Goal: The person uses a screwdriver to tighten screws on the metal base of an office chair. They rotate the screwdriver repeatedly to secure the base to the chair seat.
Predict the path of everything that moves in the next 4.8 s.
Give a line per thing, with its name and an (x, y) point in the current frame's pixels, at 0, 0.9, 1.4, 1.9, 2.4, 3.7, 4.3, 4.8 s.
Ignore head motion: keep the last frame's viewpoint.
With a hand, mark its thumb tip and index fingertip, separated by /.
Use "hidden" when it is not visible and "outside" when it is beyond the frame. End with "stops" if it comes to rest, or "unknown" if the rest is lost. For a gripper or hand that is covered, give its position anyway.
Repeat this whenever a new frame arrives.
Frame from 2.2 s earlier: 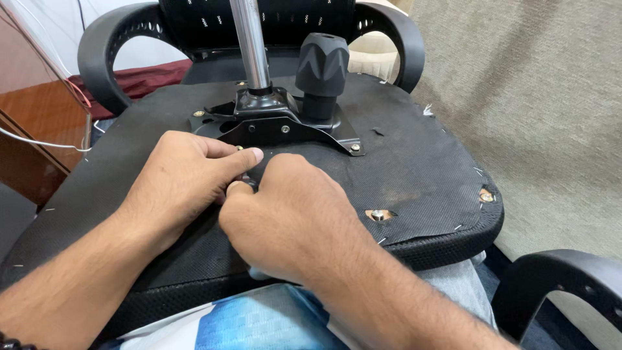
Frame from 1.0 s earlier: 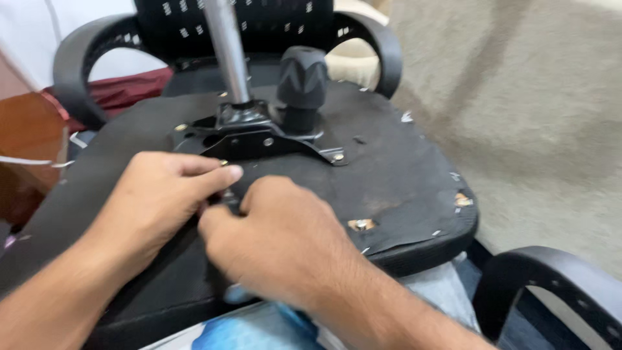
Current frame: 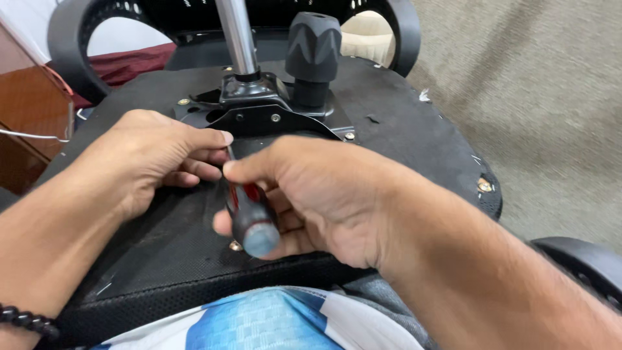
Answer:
black and red screwdriver: (247, 201) (262, 195) (253, 179) stops
right hand: (235, 168)/(235, 199) (271, 176)/(247, 202) (253, 195)/(277, 207) (231, 185)/(274, 191) (240, 192)/(277, 196) (235, 193)/(273, 209) (229, 185)/(273, 197) (231, 190)/(273, 204)

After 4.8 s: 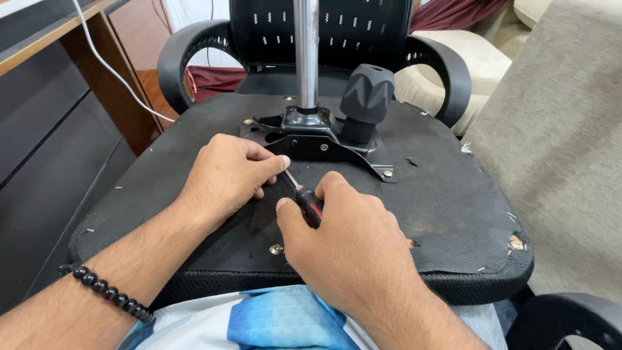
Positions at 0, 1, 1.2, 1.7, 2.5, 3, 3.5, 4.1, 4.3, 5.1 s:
black and red screwdriver: (308, 203) (309, 203) (310, 202) (305, 197) (309, 208) (297, 198) (304, 199) (304, 200) (304, 201) (300, 196)
right hand: (289, 211)/(323, 229) (290, 209)/(322, 222) (292, 209)/(323, 220) (303, 220)/(322, 213) (305, 176)/(291, 203) (299, 230)/(304, 197) (300, 224)/(314, 201) (299, 224)/(314, 203) (300, 226)/(316, 202) (298, 212)/(313, 210)

